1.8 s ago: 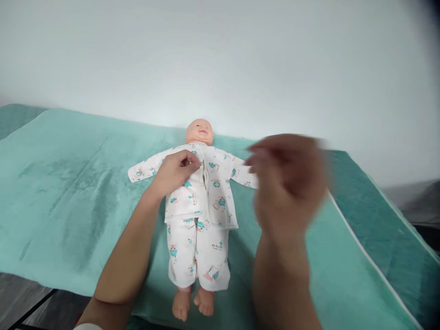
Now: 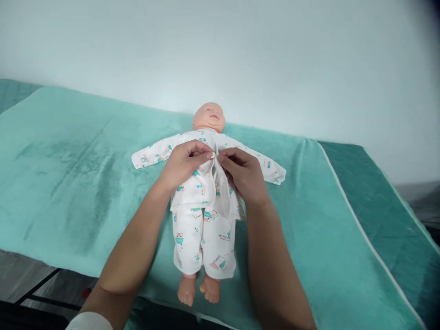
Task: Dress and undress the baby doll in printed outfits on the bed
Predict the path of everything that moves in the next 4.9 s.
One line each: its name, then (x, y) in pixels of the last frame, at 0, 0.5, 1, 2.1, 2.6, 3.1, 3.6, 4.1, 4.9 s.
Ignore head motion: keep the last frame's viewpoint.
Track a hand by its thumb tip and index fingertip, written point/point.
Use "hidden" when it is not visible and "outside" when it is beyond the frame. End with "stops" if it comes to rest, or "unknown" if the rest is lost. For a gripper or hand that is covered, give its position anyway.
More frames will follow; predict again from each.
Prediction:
left hand: (216, 154)/(213, 155) (214, 155)/(213, 157) (214, 155)/(214, 157) (214, 156)/(212, 155) (209, 155)/(211, 152) (211, 155)/(211, 157) (207, 157)/(211, 153) (209, 157)/(211, 152) (207, 165)/(207, 170)
right hand: (217, 156)/(218, 161) (217, 157)/(217, 161) (214, 161)/(218, 156) (212, 161)/(217, 156) (212, 164)/(217, 156) (212, 163)/(216, 157) (213, 162)/(216, 157) (212, 160)/(217, 154) (210, 169)/(221, 175)

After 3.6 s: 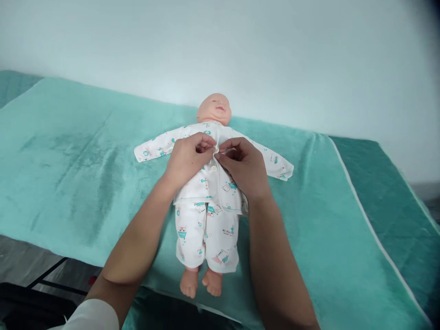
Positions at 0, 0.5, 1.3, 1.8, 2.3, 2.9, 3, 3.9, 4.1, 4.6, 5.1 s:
white printed baby shirt: (212, 168) (213, 167) (213, 167) (210, 166) (210, 166) (210, 167) (211, 167) (212, 173) (212, 177) (204, 189) (209, 167)
left hand: (211, 150)/(216, 146) (213, 150)/(216, 145) (212, 158)/(212, 164) (213, 171)/(209, 174) (219, 170)/(213, 172) (217, 170)/(212, 168) (218, 172)/(212, 168) (202, 181)/(198, 179) (179, 204)/(181, 197) (170, 209)/(173, 209) (142, 159)/(139, 143)
right hand: (217, 156)/(221, 151) (217, 154)/(222, 148) (215, 163)/(226, 169) (218, 175)/(229, 184) (213, 166)/(220, 180) (210, 176)/(218, 173) (209, 178)/(219, 173) (214, 169)/(222, 174) (204, 197)/(208, 192) (202, 211)/(197, 210) (274, 175)/(285, 171)

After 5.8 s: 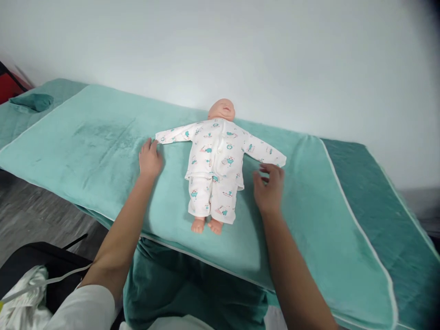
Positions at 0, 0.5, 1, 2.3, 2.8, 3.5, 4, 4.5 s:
left hand: (156, 154)/(159, 142) (191, 215)/(192, 208) (178, 217)/(180, 214) (220, 229)/(222, 219) (221, 229)/(217, 222) (215, 224)/(214, 222) (196, 183)/(194, 171) (205, 155)/(202, 145)
right hand: (256, 174)/(259, 167) (214, 225)/(217, 215) (204, 220)/(202, 221) (228, 230)/(228, 230) (229, 232)/(227, 230) (228, 236)/(226, 236) (254, 189)/(255, 185) (239, 156)/(234, 160)

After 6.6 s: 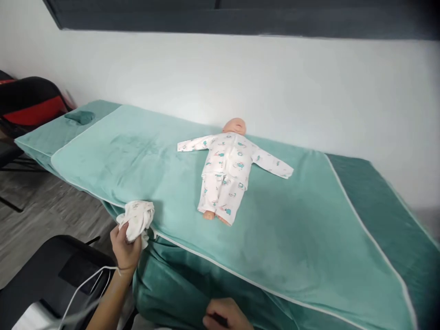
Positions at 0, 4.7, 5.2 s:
crumpled cream baby outfit: (137, 220) (288, 184) (288, 184)

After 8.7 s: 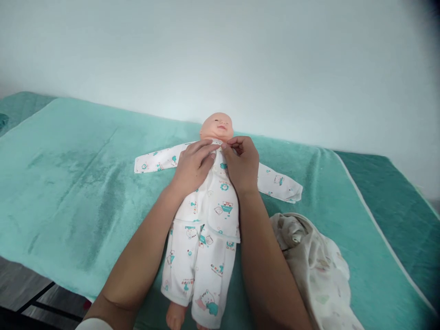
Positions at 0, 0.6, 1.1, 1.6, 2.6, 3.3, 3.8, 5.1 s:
left hand: (213, 155)/(221, 148) (213, 154)/(222, 149) (213, 155)/(223, 152) (213, 155)/(223, 152) (214, 155)/(220, 148) (212, 160)/(214, 163) (212, 173)/(214, 172) (215, 169)/(216, 171)
right hand: (225, 145)/(228, 145) (224, 145)/(226, 145) (225, 144)/(228, 144) (228, 144)/(227, 147) (226, 146)/(224, 145) (225, 148)/(220, 149) (222, 173)/(217, 168) (218, 169)/(220, 168)

